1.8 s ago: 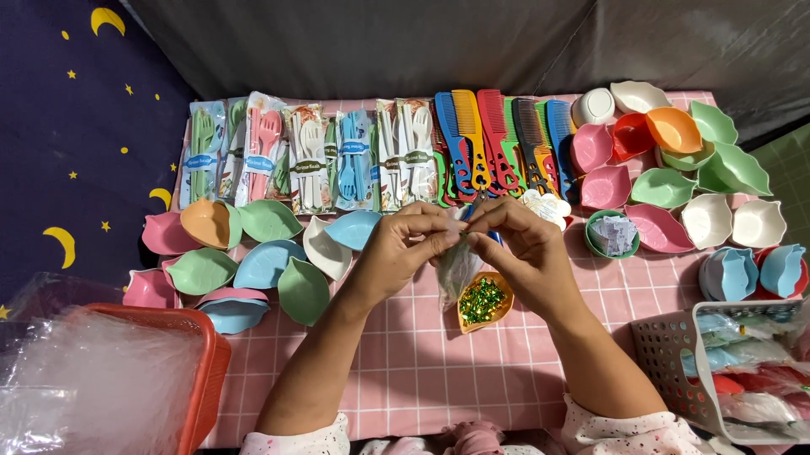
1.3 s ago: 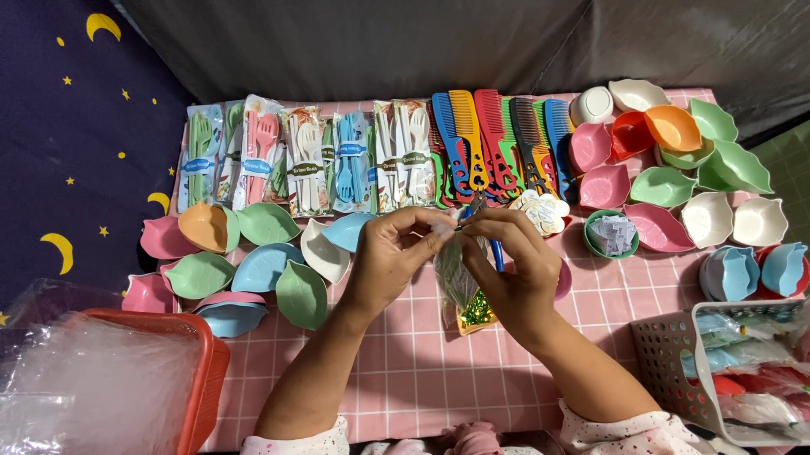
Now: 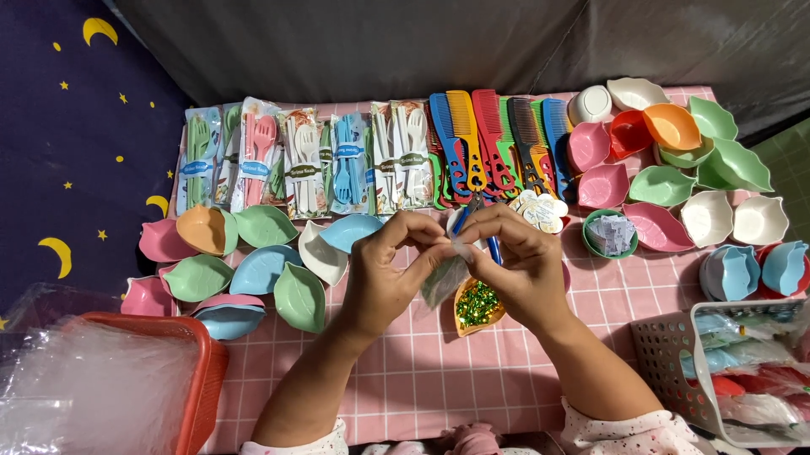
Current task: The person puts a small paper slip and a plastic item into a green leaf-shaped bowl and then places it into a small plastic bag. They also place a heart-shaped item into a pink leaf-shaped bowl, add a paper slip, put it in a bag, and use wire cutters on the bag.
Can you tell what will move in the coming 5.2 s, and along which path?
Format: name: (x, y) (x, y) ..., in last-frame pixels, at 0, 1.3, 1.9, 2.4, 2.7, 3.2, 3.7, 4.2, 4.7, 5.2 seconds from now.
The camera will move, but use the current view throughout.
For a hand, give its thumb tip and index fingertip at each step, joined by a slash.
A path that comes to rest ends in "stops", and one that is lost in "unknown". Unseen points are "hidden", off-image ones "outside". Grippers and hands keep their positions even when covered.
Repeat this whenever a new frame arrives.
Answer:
green leaf bowl in clear bag: (444, 276) (433, 255) (464, 286) (445, 251) (463, 243) (470, 249) (479, 252) (470, 257) (468, 258) (446, 251)
left hand: (453, 246)/(444, 234) (459, 243)/(457, 231) (471, 249)/(472, 245) (467, 240)/(463, 235) (452, 222)/(449, 213) (447, 221)/(451, 223) (451, 221)/(457, 223) (447, 222)/(448, 231) (448, 220)/(462, 219) (411, 199)/(427, 191)
right hand: (455, 248)/(456, 241) (473, 240)/(470, 233) (469, 243)/(455, 230) (458, 226)/(459, 225) (444, 240)/(459, 219) (445, 237)/(458, 231) (456, 238)/(460, 234) (451, 236)/(454, 235) (453, 236)/(458, 234) (484, 216)/(449, 210)

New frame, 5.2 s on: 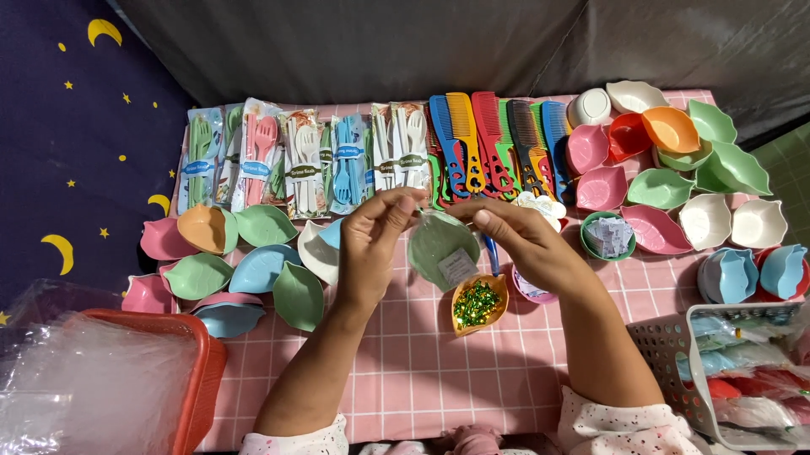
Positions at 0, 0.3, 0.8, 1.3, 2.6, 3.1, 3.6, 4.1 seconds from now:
green leaf bowl in clear bag: (443, 249) (422, 238) (402, 247) (395, 259) (465, 251) (495, 265) (612, 314) outside
left hand: (409, 197)/(425, 190) (374, 187)/(390, 182) (342, 190)/(361, 190) (324, 203)/(348, 203) (460, 306)/(479, 233) (484, 304)/(502, 231) (506, 324)/(527, 260) (448, 300)/(454, 251)
right hand: (481, 215)/(447, 209) (458, 264)/(442, 233) (442, 252)/(436, 253) (435, 259)/(426, 260) (483, 254)/(464, 246) (482, 314)/(514, 216) (580, 354)/(655, 263) outside

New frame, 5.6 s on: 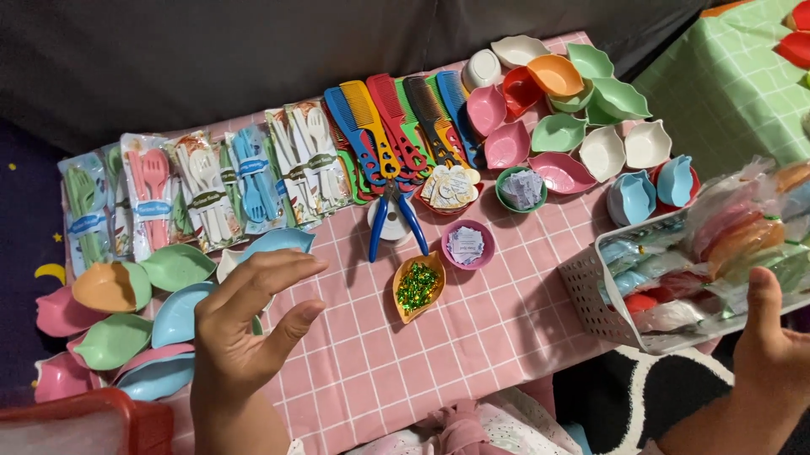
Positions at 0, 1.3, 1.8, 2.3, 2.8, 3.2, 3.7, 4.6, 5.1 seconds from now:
green leaf bowl in clear bag: (764, 263) (713, 299) stops
pink leaf-shaped bowl: (486, 110) (486, 110) (486, 110) (486, 110) (486, 110) (486, 110) (486, 110) (486, 104) (432, 66)
small clear plastic bag: hidden hidden hidden hidden (283, 448) (349, 345) (351, 335) (340, 351) (353, 361)
left hand: (316, 304)/(318, 269) outside outside unknown
right hand: (756, 274)/(788, 305) (514, 231)/(511, 224) (511, 229)/(507, 223) (508, 223)/(503, 222) (521, 220)/(518, 219) (518, 220)/(515, 218) (479, 183)/(487, 185) (479, 126)/(487, 128) (448, 111)/(446, 112)

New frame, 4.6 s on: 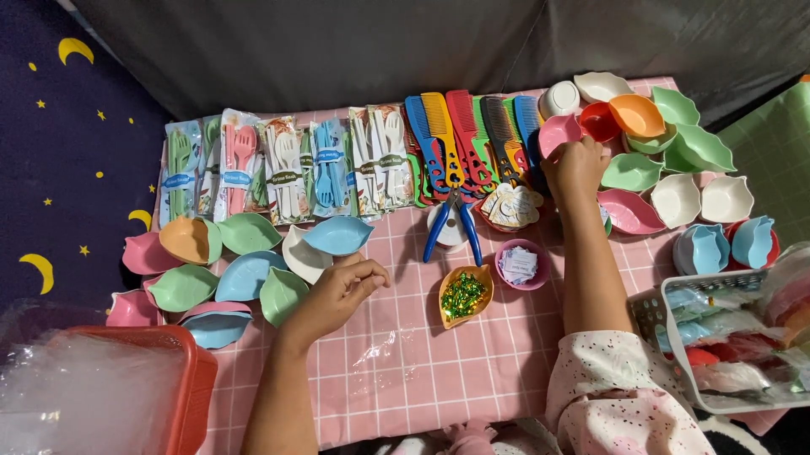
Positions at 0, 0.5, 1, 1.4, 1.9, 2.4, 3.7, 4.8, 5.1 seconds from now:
pink leaf-shaped bowl: (558, 135) (524, 89) (403, 173) (422, 202) (496, 208) (488, 212) (463, 256) (430, 293) (428, 294)
small clear plastic bag: (383, 341) (403, 349) (405, 306) (406, 273) (447, 305) (454, 294) (440, 294) (422, 318) (421, 318)
left hand: (384, 277)/(389, 285) (391, 257)/(399, 272) (392, 211)/(392, 233) (406, 223)/(394, 248) (436, 260)/(429, 258) (446, 277)/(448, 272) (442, 274)/(454, 227) (414, 282)/(428, 270) (411, 284)/(427, 273)
right hand: (546, 156)/(554, 159) (530, 133)/(529, 134) (433, 230)/(437, 241) (449, 216)/(453, 201) (536, 175)/(541, 172) (523, 175)/(525, 170) (494, 220)/(486, 214) (515, 215)/(530, 194) (524, 208)/(535, 188)

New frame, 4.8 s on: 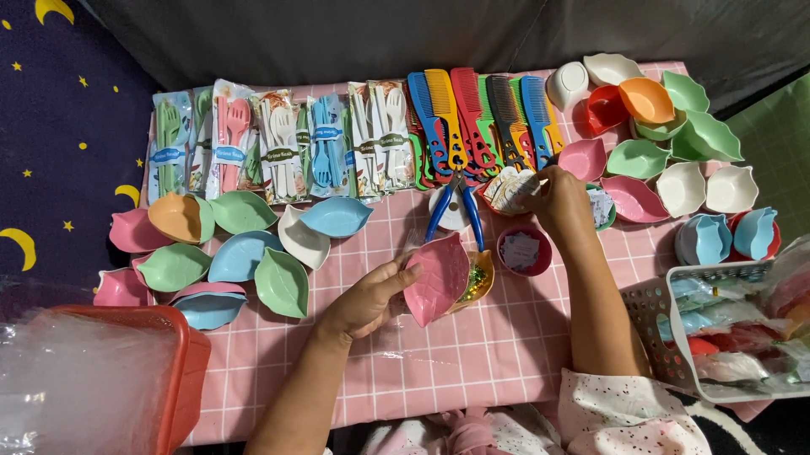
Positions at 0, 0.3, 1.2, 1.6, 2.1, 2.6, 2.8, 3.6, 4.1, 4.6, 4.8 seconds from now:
pink leaf-shaped bowl: (437, 278) (435, 279) (434, 284) (430, 276) (415, 277) (400, 267) (399, 266) (400, 258) (386, 264) (397, 261) (395, 262)
small clear plastic bag: (425, 303) (425, 303) (423, 303) (417, 292) (411, 278) (402, 264) (402, 262) (402, 254) (389, 258) (397, 258) (396, 258)
heart-shaped paper tag: (528, 188) (532, 183) (438, 265) (428, 268) (414, 273) (401, 274) (400, 272) (401, 264) (390, 273) (400, 272) (398, 271)
left hand: (419, 267)/(432, 254) (416, 269)/(431, 257) (411, 268)/(423, 257) (406, 255)/(422, 242) (378, 247)/(412, 217) (354, 238)/(392, 210) (350, 238)/(387, 207) (358, 233)/(378, 211) (360, 236)/(374, 212) (364, 234)/(382, 209) (363, 231)/(384, 211)
right hand: (521, 200)/(538, 179) (531, 194)/(543, 173) (444, 246)/(429, 246) (443, 244)/(433, 235) (437, 253)/(419, 213) (422, 239)/(411, 234) (426, 229)/(423, 228) (425, 218)/(429, 205) (415, 226)/(399, 208) (408, 221)/(406, 218) (409, 222)/(406, 217)

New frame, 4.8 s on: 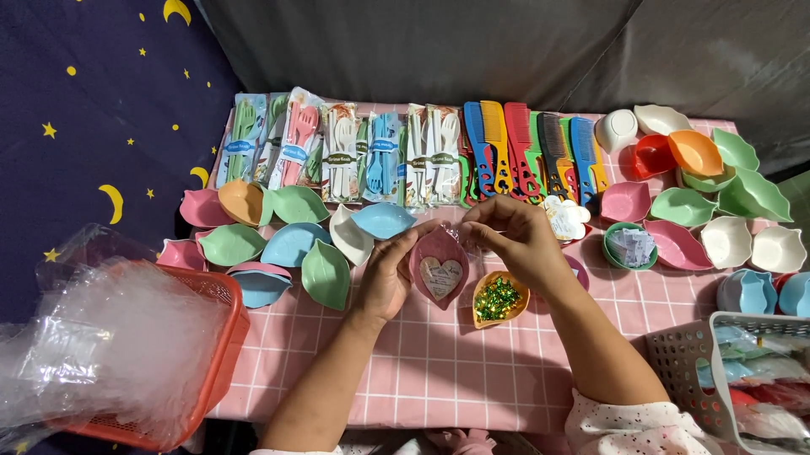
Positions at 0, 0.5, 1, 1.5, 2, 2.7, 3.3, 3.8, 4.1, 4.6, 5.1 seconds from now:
pink leaf-shaped bowl: (439, 267) (437, 264) (436, 266) (445, 284) (451, 307) (454, 307) (456, 292) (451, 293) (449, 300) stops
small clear plastic bag: (443, 262) (442, 259) (439, 261) (451, 272) (452, 300) (450, 306) (456, 287) (452, 286) (447, 295) stops
heart-shaped paper tag: (440, 276) (437, 272) (433, 276) (435, 290) (439, 312) (439, 319) (444, 297) (438, 299) (441, 306) stops
left hand: (414, 233)/(435, 218) (412, 229)/(437, 217) (410, 230)/(432, 218) (441, 250)/(463, 254) (456, 269)/(469, 287) (452, 274)/(469, 269) (455, 267)/(461, 262) (454, 261)/(457, 259) (455, 268)/(458, 269) (455, 264)/(458, 267) (454, 271)/(456, 273)
right hand: (462, 228)/(460, 223) (464, 230)/(461, 224) (470, 231)/(467, 227) (488, 229)/(482, 207) (472, 266)/(460, 257) (475, 254)/(458, 248) (468, 252)/(456, 258) (477, 260)/(463, 247) (474, 258)/(462, 255) (471, 260)/(461, 257) (465, 266)/(450, 258)

